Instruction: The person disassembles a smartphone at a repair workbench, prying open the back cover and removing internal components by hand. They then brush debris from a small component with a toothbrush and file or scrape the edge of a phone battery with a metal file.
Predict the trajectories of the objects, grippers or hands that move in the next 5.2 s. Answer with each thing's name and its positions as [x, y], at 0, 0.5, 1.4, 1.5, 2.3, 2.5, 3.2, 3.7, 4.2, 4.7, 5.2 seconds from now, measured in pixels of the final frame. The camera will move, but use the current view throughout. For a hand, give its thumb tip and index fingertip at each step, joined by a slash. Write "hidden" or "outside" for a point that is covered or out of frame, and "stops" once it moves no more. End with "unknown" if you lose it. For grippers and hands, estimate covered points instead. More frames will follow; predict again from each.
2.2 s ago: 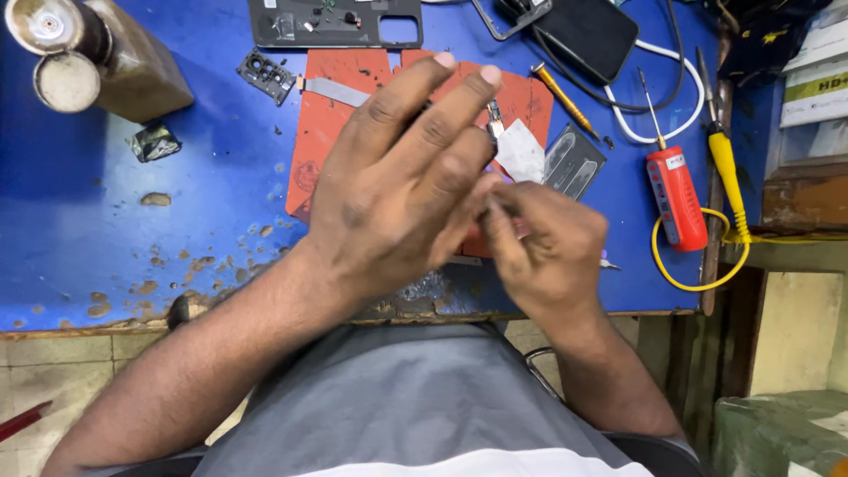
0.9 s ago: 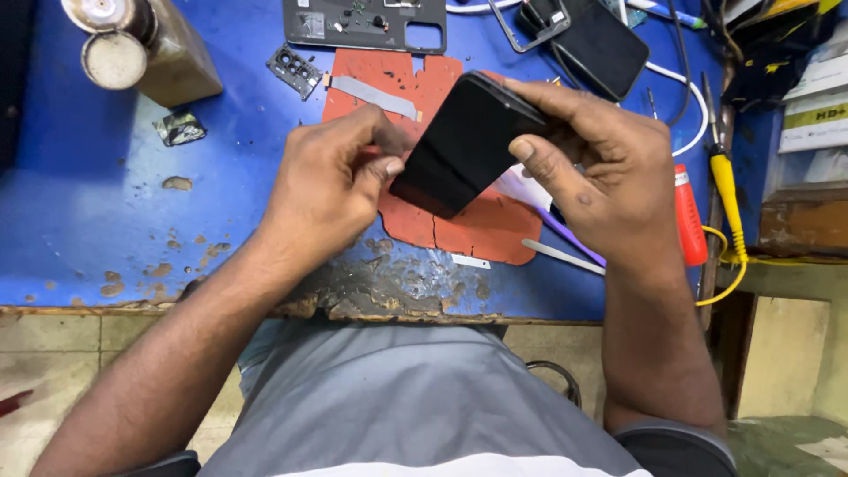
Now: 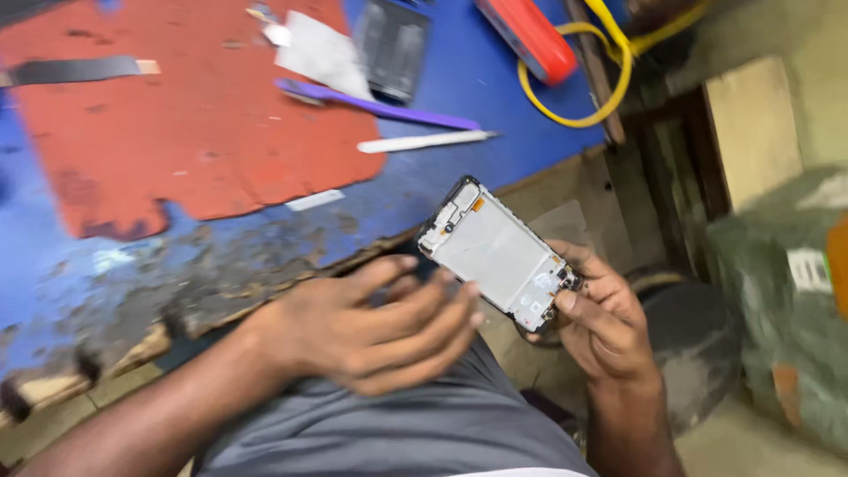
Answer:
phone display assembly: [498, 256] [484, 243] hidden hidden hidden hidden hidden hidden hidden hidden hidden
black flex ribbon cable: [77, 69] [77, 69] [77, 69] [77, 69] [77, 69] [77, 69] [81, 66] [151, 127] [231, 179] [223, 144] [208, 141]
purple toothbrush: [378, 107] [378, 107] [378, 107] [378, 107] [378, 107] [378, 107] [344, 100] [373, 101] [288, 99] [249, 46] [244, 48]
left hand: [435, 325]/[455, 309] [432, 414]/[438, 413] [335, 304]/[327, 294] [336, 302]/[328, 294] [290, 297]/[265, 305] [77, 205]/[56, 180] outside [101, 169]/[111, 160] [184, 217]/[190, 222] [167, 196]/[220, 188] [180, 193]/[211, 175]
right hand: [567, 299]/[547, 251] [501, 261]/[499, 242] [405, 162]/[407, 162] [404, 163]/[406, 163] [460, 211]/[469, 214] [501, 272]/[507, 272] [342, 113]/[327, 86] [344, 96]/[327, 60] [240, 118]/[225, 67] [200, 70]/[176, 15] [178, 71]/[164, 22]

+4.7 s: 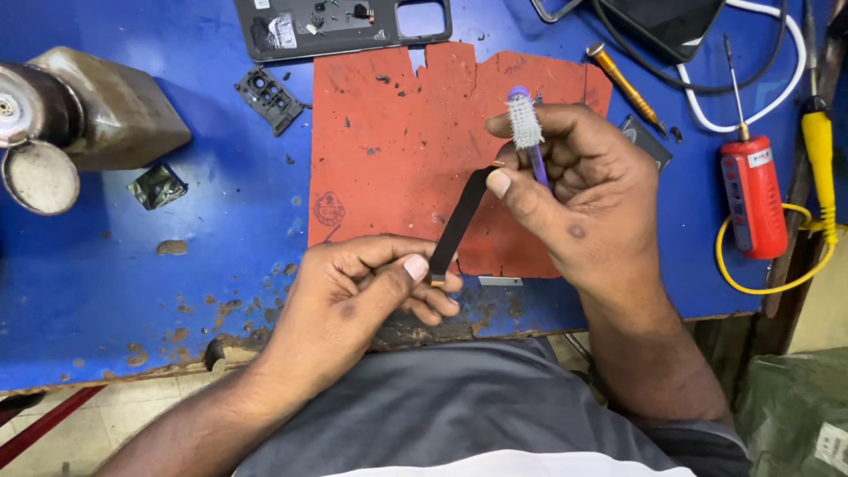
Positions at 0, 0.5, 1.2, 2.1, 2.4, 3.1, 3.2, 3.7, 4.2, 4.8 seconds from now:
black flex ribbon cable: [461, 220] [457, 220] [426, 211] hidden hidden hidden hidden hidden hidden hidden
purple toothbrush: [537, 162] [546, 178] [543, 187] [534, 237] [539, 239] [546, 241] [536, 242] [551, 236] [535, 240] [539, 235]
left hand: [414, 262]/[445, 258] [429, 269]/[447, 250] [432, 218]/[433, 212] [441, 250]/[452, 229] [442, 250]/[453, 232] [445, 251]/[453, 234] [446, 250]/[454, 232] stops
right hand: [497, 179]/[504, 129] [493, 190]/[507, 150] [535, 196]/[536, 148] [469, 242]/[495, 241] [473, 242]/[498, 245] [475, 246]/[494, 245] [474, 249]/[495, 246] [483, 236]/[501, 238] stops

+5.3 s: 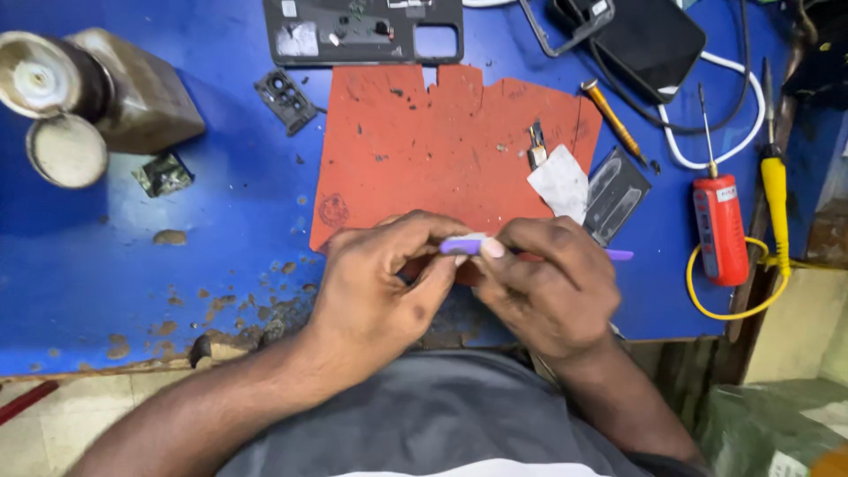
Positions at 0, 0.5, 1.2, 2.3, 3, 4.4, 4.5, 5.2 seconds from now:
black flex ribbon cable: hidden [434, 209] [428, 205] [449, 236] [443, 226] hidden hidden hidden
purple toothbrush: [535, 250] [554, 227] [539, 235] [576, 227] [503, 232] [533, 255] [529, 252] [524, 255]
left hand: [449, 249]/[460, 231] [428, 221]/[436, 207] [425, 218]/[440, 195] [452, 250]/[462, 205] [442, 238]/[450, 234] [451, 262]/[463, 251] [452, 263]/[462, 253] [448, 261]/[456, 252]
right hand: [476, 241]/[498, 247] [555, 228]/[580, 238] [538, 237]/[561, 228] [487, 224]/[529, 166] [496, 234]/[523, 223] [476, 250]/[509, 262] stops

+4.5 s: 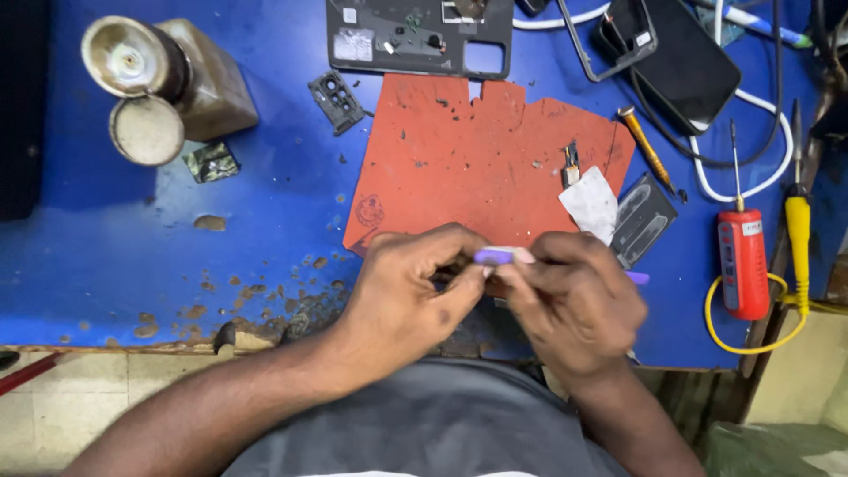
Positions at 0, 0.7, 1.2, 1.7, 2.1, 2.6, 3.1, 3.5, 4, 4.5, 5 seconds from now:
purple toothbrush: [560, 268] [556, 270] [563, 268] [573, 266] [572, 270] [577, 268] [572, 264] [600, 243] [615, 237] stops
left hand: [483, 272]/[494, 264] [480, 270]/[488, 262] [479, 269]/[491, 257] [481, 268]/[491, 257] [485, 272]/[496, 261] [486, 269]/[496, 259] [487, 267]/[497, 257] [469, 246]/[479, 235] [466, 244]/[481, 232] [465, 244]/[479, 218] [466, 243]/[478, 221]
right hand: [503, 264]/[538, 276] [501, 263]/[537, 273] [501, 258]/[539, 272] [508, 260]/[543, 270] [507, 262]/[545, 272] [509, 263]/[546, 272] [503, 261]/[542, 270] [597, 240]/[623, 259] [613, 236]/[640, 258] stops

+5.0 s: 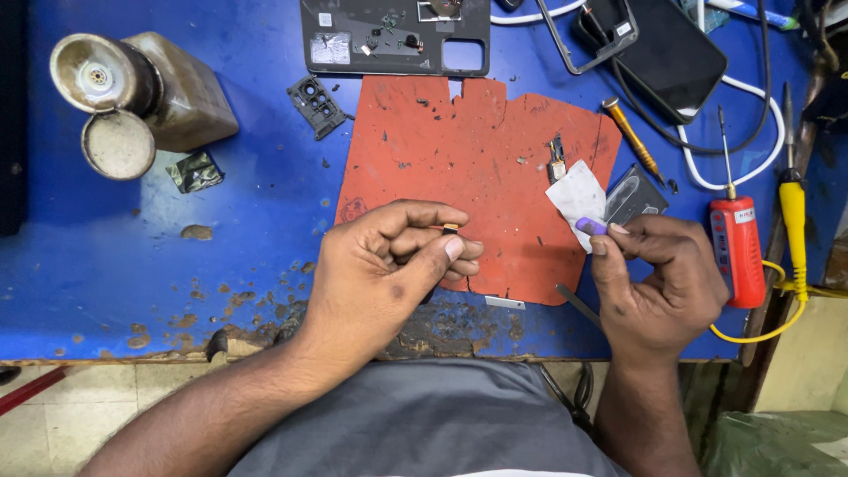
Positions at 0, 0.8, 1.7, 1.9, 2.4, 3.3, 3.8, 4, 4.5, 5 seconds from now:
black flex ribbon cable: [449, 231] hidden hidden hidden hidden [469, 254] [462, 251] stops
purple toothbrush: [598, 229] [540, 268] [557, 274] [557, 274] [568, 269] [597, 246] [579, 262] [575, 257] [546, 262] [556, 242]
left hand: [451, 243]/[463, 220] [472, 280]/[483, 260] [477, 284]/[490, 265] [479, 286]/[492, 267] [478, 287]/[490, 267] [462, 268]/[479, 233] [454, 262]/[475, 234] [459, 257]/[476, 236] [465, 267]/[485, 249] [457, 256]/[472, 234]
right hand: [597, 231]/[625, 246] [478, 264]/[508, 273] [497, 265]/[524, 282] [495, 269]/[525, 279] [496, 267]/[526, 275] [605, 251]/[615, 250] [593, 231]/[581, 218] [586, 232]/[580, 220] [492, 270]/[504, 257] [555, 247]/[576, 251]

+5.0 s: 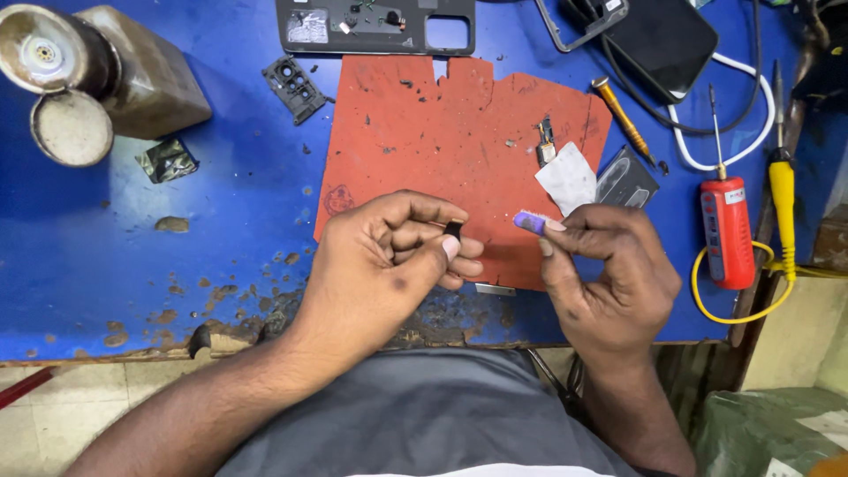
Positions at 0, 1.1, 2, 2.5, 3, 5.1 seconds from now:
black flex ribbon cable: [452, 232] [442, 230] [420, 162] hidden hidden hidden
purple toothbrush: [546, 227] [539, 221] [558, 209] [606, 216] [619, 225] [688, 188]
left hand: [445, 242]/[460, 220] [435, 237]/[453, 201] [400, 169]/[415, 153] unknown
right hand: [545, 232]/[566, 235] [546, 225]/[570, 233] [556, 212]/[575, 217] [544, 196]/[563, 200] [561, 202]/[580, 207] [586, 244]/[631, 188]

